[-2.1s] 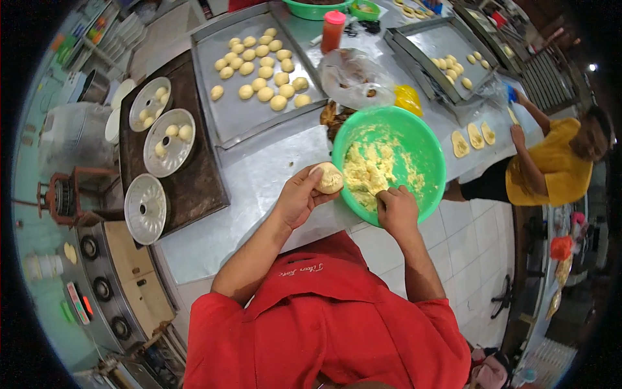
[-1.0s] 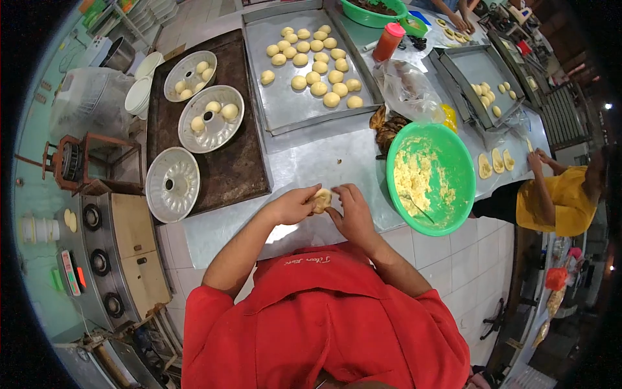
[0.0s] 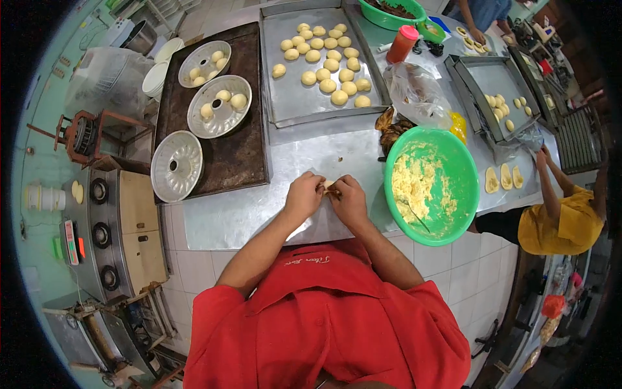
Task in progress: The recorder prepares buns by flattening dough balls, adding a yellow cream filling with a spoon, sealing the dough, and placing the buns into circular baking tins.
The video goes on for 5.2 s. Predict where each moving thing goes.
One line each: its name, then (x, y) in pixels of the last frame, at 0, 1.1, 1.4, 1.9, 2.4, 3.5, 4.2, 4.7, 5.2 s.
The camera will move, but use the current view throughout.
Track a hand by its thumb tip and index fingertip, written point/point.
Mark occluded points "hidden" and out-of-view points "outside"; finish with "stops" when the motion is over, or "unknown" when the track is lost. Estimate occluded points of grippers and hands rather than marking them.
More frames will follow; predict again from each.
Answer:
pale dough ball: (328, 186) (336, 173) (329, 189) hidden hidden hidden hidden hidden (317, 140)
fluted ring baking tin: (219, 107) (221, 107) (231, 122) (229, 122) (229, 122) (226, 129) (226, 153) stops
fluted ring baking tin: (177, 166) (177, 166) (177, 166) (177, 166) (160, 159) (177, 128) stops
left hand: (319, 190)/(323, 177) (225, 130)/(230, 134) (237, 146)/(242, 147) (198, 175)/(212, 174) (178, 175)/(179, 171) (198, 145)/(195, 140) (193, 178)/(190, 168) (200, 209)/(200, 204) (211, 214)/(208, 208)
right hand: (330, 196)/(331, 188) (335, 187)/(334, 182) (329, 219)/(323, 206) (320, 196)/(321, 186) (316, 192)/(322, 187) (323, 193)/(327, 190) (335, 212)/(339, 209) (337, 209)/(339, 201) (317, 147)/(324, 132)

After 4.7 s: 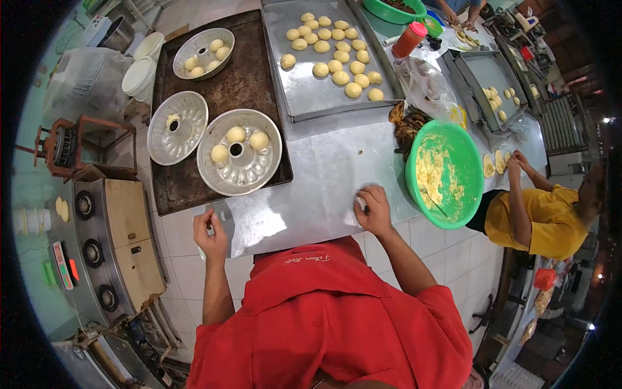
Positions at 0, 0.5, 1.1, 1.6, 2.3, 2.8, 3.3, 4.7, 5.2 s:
pale dough ball: hidden (339, 134) (182, 27) (201, 50) stops
pale dough ball: (288, 61) (288, 61) hidden hidden (299, 61) (336, 180) (382, 185) (398, 186) (431, 192)
left hand: (212, 215)/(212, 210) (223, 219)/(219, 213) (228, 225)/(220, 219) (229, 225)/(222, 220) (219, 217)/(216, 214) (333, 182)/(341, 178) (371, 181)/(378, 182) (393, 194)/(394, 183) (416, 173)/(424, 183)
right hand: (357, 201)/(359, 194) (340, 141)/(343, 126) (184, 30)/(195, 14) (233, 50)/(239, 37) (300, 64)/(305, 57) (345, 195)/(345, 186) (363, 232)/(372, 199) (441, 211)/(435, 207) (440, 214)/(442, 200)

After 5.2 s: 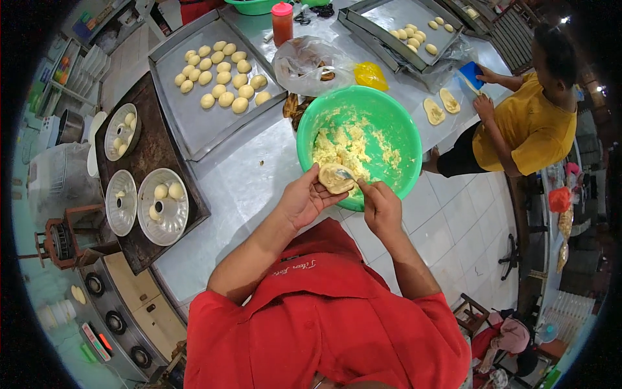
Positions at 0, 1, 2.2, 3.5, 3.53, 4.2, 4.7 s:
pale dough ball: (335, 178) (270, 201) (273, 195) (262, 195) (262, 195) (267, 179) (274, 195)
left hand: (315, 163)/(336, 168) (272, 208)/(274, 186) (270, 197)/(274, 186) (255, 208)/(249, 191) (256, 209)/(250, 192) (251, 224)/(248, 201) (243, 243)/(242, 224)
right hand: (368, 195)/(360, 180) (285, 198)/(280, 190) (286, 199)/(284, 189) (265, 203)/(264, 197) (266, 203)/(265, 197) (276, 195)/(270, 190) (280, 214)/(274, 205)

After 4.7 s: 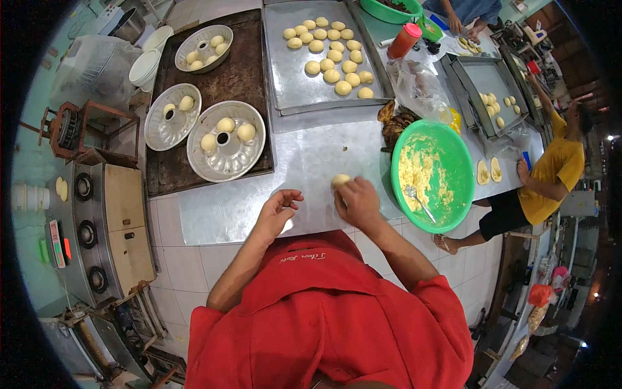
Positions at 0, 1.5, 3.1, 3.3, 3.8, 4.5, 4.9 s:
pale dough ball: (341, 182) (354, 194) (341, 188) (271, 177) (217, 166) stops
pale dough ball: (331, 77) (331, 77) (333, 75) (329, 76) (344, 87) (390, 192) (349, 199)
left hand: (292, 213)/(299, 194) (269, 205)/(272, 201) (346, 201)/(347, 181) (285, 191)/(276, 168) (230, 177)/(218, 160) (225, 170)/(217, 154) (332, 203)/(339, 180)
right hand: (339, 201)/(336, 191) (345, 192)/(350, 188) (336, 83)/(336, 74) (332, 82)/(325, 77) (348, 93)/(345, 83) (391, 203)/(395, 190) (349, 216)/(360, 187)

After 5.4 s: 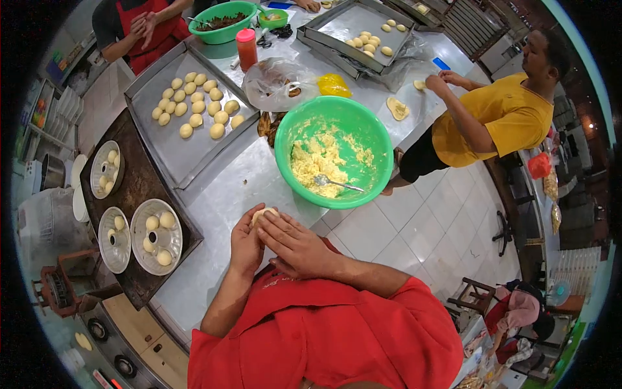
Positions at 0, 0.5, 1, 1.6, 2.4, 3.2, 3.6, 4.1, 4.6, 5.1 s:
pale dough ball: (262, 216) (260, 232) (248, 239) (273, 232) (291, 212) (296, 196) (268, 206) (245, 222) (251, 219) (254, 219)
metal spoon: (336, 183) (320, 183) (340, 176) (347, 190) (336, 191) (324, 182) (321, 186) (334, 193) stops
left hand: (263, 217)/(268, 208) (243, 228)/(258, 223) (249, 239)/(249, 231) (282, 241)/(276, 223) (296, 222)/(293, 204) (287, 195)/(300, 187) (275, 213)/(270, 191) (252, 220)/(254, 207) stops
right hand: (276, 258)/(259, 230) (324, 205)/(323, 193) (357, 180)/(355, 178) (356, 189)/(349, 187) (346, 190)/(338, 190) (349, 196)/(342, 187) (321, 191)/(317, 184) (270, 229)/(260, 214) (265, 227)/(256, 211) (265, 222)/(256, 210)

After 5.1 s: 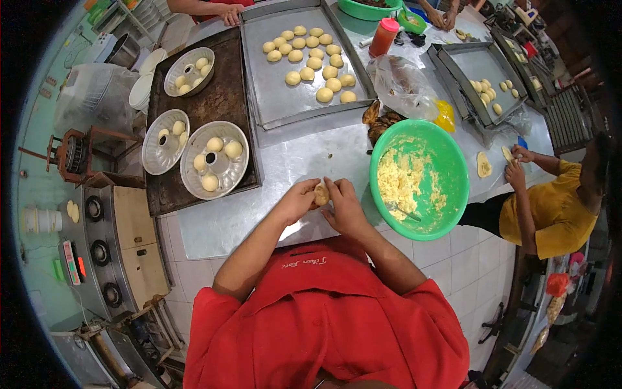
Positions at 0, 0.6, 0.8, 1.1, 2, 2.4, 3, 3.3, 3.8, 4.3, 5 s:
left hand: (315, 193)/(320, 178) (307, 201)/(305, 182) (308, 200)/(302, 182) (307, 206)/(307, 187) (278, 212)/(281, 201) (272, 208)/(276, 199) (267, 207)/(271, 198) (266, 206)/(268, 198) (266, 207)/(269, 199) (266, 214)/(268, 205) (304, 188)/(304, 182)
right hand: (328, 202)/(327, 187) (318, 199)/(318, 193) (316, 200)/(315, 191) (319, 201)/(321, 196) (305, 204)/(305, 193) (315, 219)/(317, 212) (318, 208)/(324, 202) (298, 221)/(302, 214) (299, 215)/(301, 207) (299, 206)/(303, 201) (323, 207)/(327, 184)

